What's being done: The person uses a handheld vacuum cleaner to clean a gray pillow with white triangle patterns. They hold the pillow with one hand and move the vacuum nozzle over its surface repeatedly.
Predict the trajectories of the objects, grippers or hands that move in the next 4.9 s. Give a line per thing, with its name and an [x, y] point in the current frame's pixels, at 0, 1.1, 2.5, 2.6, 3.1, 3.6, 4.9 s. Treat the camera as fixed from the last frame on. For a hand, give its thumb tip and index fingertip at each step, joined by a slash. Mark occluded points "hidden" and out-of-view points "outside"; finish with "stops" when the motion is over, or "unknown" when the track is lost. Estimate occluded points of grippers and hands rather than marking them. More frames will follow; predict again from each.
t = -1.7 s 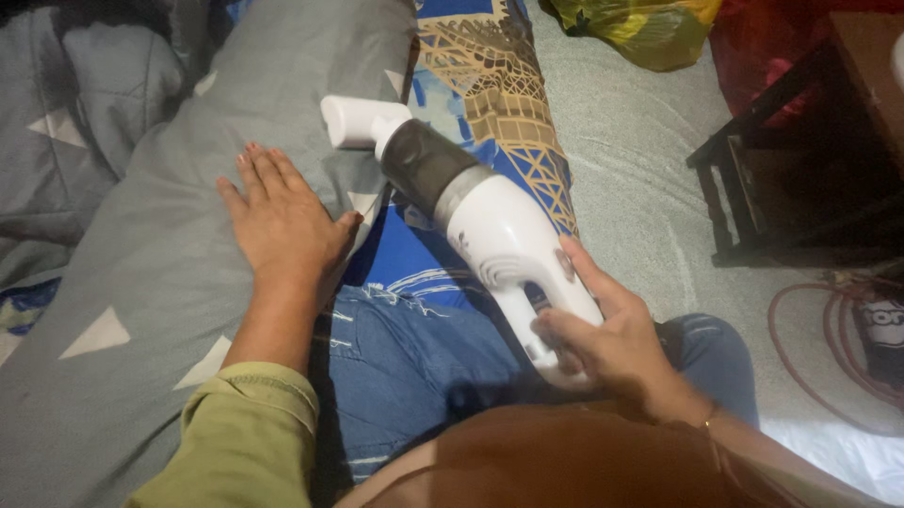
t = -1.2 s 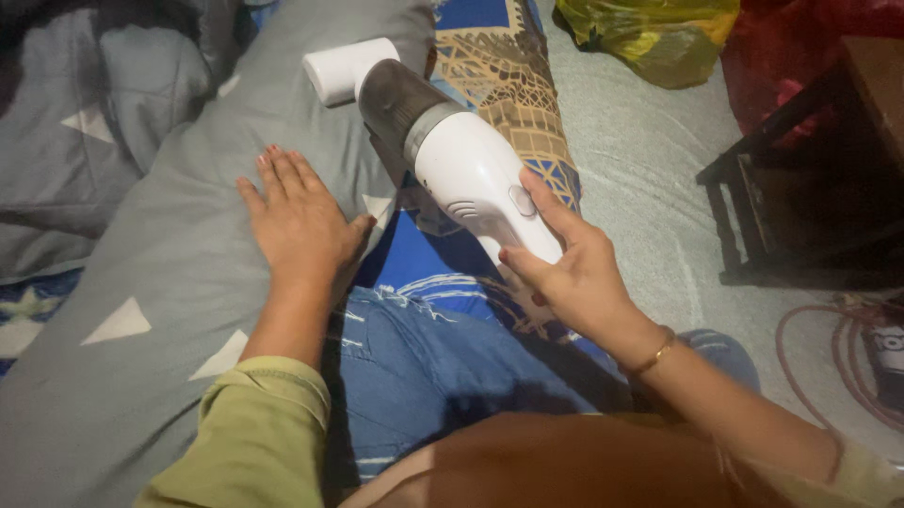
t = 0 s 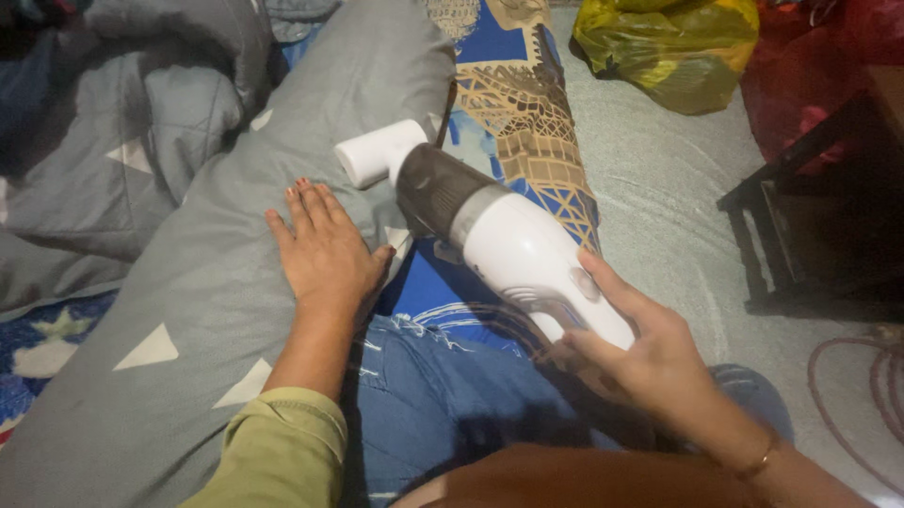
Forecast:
white handheld vacuum cleaner: [501, 240] [524, 170] [507, 252] [499, 223] [508, 241] [480, 173] [464, 214]
left hand: [390, 249]/[316, 182] [388, 249]/[314, 183] [390, 249]/[319, 182] [389, 248]/[319, 181] [388, 250]/[319, 182] [331, 195]/[283, 164] [256, 208]/[225, 188]
right hand: [569, 338]/[582, 252] [566, 239]/[584, 189] [566, 356]/[587, 284] [545, 318]/[568, 249] [566, 342]/[585, 268] [526, 264]/[547, 190] [554, 317]/[551, 214]

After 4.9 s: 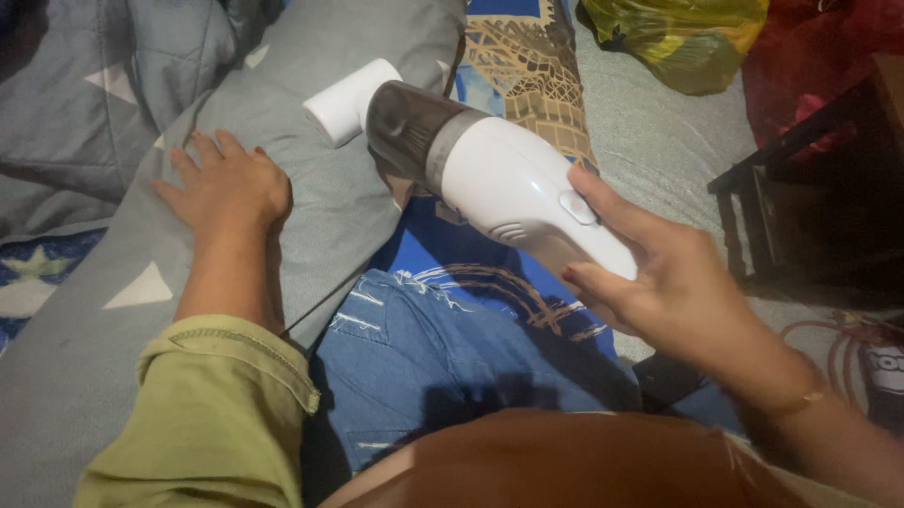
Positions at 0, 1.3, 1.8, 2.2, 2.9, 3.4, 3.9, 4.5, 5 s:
white handheld vacuum cleaner: [483, 167] [414, 127] [515, 132] [506, 51] [526, 143] [533, 143] [524, 186] [485, 113] [418, 83]
left hand: [252, 152]/[216, 128] [253, 151]/[213, 129] [253, 152]/[216, 128] [250, 155]/[212, 131] [252, 154]/[213, 131] [274, 141]/[215, 131] stops
right hand: [569, 277]/[574, 171] [490, 211]/[483, 131] [588, 204]/[594, 149] [550, 99]/[561, 67] [559, 225]/[585, 172] [568, 231]/[594, 175] [562, 278]/[585, 219] [537, 210]/[554, 117] [468, 182]/[481, 86]

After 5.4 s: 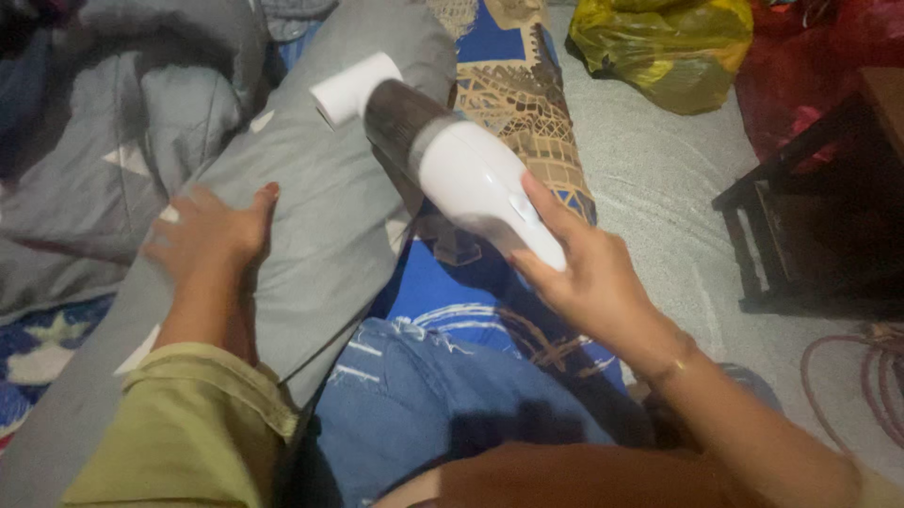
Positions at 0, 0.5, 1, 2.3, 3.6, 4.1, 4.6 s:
white handheld vacuum cleaner: [459, 167] [527, 189] [585, 197] [542, 129] [654, 220] [636, 282] [644, 257]
long gray pillow with white triangles: [251, 279] [290, 248] [322, 215] [273, 227] [323, 260] [315, 262] [312, 261]
left hand: [271, 190]/[191, 190] [230, 200]/[190, 205] [277, 116]/[266, 117] [415, 170]/[400, 149] [452, 316]/[454, 302] [434, 196]/[416, 163] [433, 211]/[401, 173]
right hand: [515, 261]/[530, 175] [573, 279]/[593, 208] [627, 289]/[651, 228] [565, 205]/[600, 145] [695, 353]/[744, 274] [692, 414]/[732, 331] [697, 387]/[736, 297]

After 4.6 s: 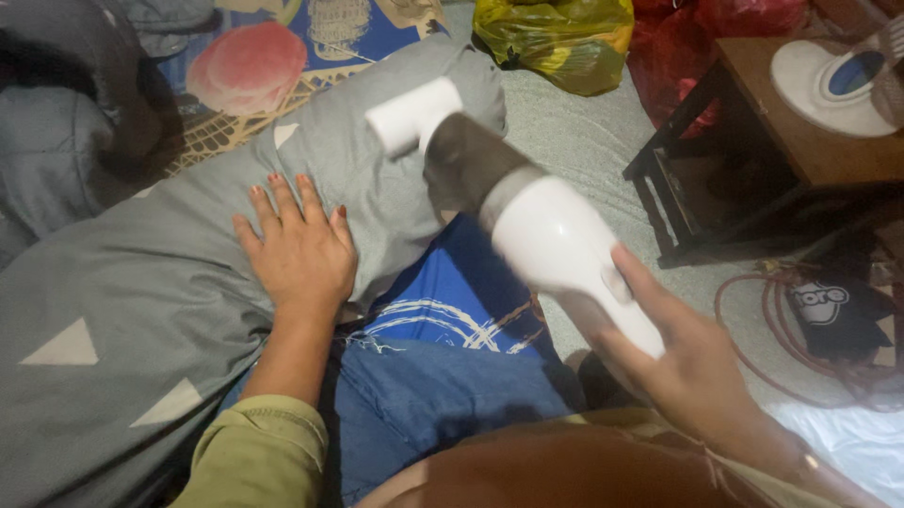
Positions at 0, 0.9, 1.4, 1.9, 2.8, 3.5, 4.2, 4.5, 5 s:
white handheld vacuum cleaner: [540, 226] [568, 164] [575, 253] [491, 184] [554, 132] [585, 285] [579, 293] [575, 251] [564, 294]
long gray pillow with white triangles: [212, 279] [218, 276] [220, 277] [214, 280] [217, 279] [225, 276] [240, 271] [236, 272] [252, 269]
left hand: [340, 211]/[299, 176] [339, 209]/[300, 176] [341, 207]/[293, 176] [340, 210]/[287, 179] [342, 213]/[288, 183] [373, 211]/[291, 179] stops
right hand: [600, 339]/[621, 249] [620, 262]/[651, 179] [634, 360]/[662, 280] [565, 290]/[569, 194] [597, 224]/[648, 144] [629, 373]/[636, 377] [624, 387]/[611, 373] [596, 338]/[589, 333] [604, 375]/[598, 364]

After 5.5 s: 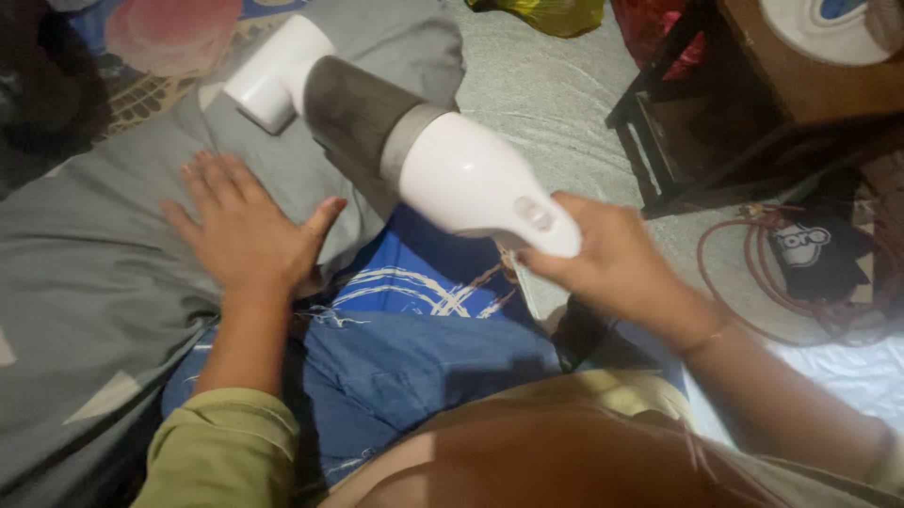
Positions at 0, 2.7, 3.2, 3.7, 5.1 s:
white handheld vacuum cleaner: [441, 167] [202, 236] [279, 163] [363, 94] [533, 130]
long gray pillow with white triangles: [169, 254] hidden hidden [54, 360] [130, 278]
right hand: [522, 260]/[528, 239] [358, 203]/[331, 197] [424, 158]/[403, 138] [466, 139]/[441, 61] [580, 201]/[607, 147]

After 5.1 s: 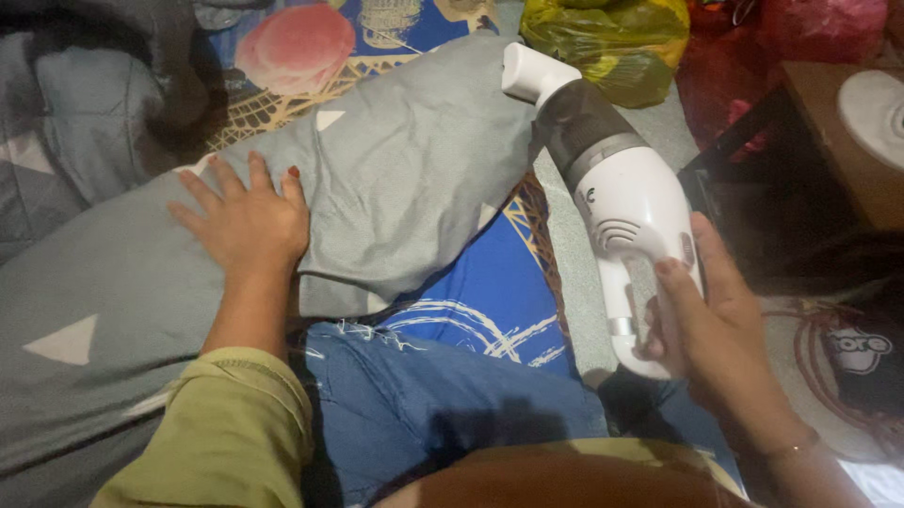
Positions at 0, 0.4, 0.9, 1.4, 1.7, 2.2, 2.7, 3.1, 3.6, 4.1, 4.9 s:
white handheld vacuum cleaner: [621, 195] [617, 261] [609, 215] [614, 295] [595, 246] [591, 284] [553, 140] [562, 203] [530, 154] [486, 189] [564, 198]
long gray pillow with white triangles: [226, 268] [233, 267] [233, 271] [249, 263] [245, 264] [244, 265] [235, 267] [238, 269] [235, 266] [221, 273] [219, 272]
left hand: [291, 171]/[251, 151] [393, 178]/[345, 131] [432, 196]/[400, 143] [437, 197]/[405, 145] [433, 195]/[399, 142] [433, 200]/[382, 146] [428, 199]/[377, 145] [434, 201]/[372, 145] [402, 188]/[339, 153] [222, 205]/[198, 184] [213, 192]/[134, 195]
right hand: [663, 269]/[692, 222] [651, 380]/[704, 308] [617, 307]/[644, 244] [640, 415]/[691, 327] [616, 362]/[666, 280] [627, 391]/[665, 305] [591, 248]/[625, 148] [629, 328]/[645, 216] [601, 255]/[619, 145] [561, 288]/[557, 191] [631, 311]/[640, 229]

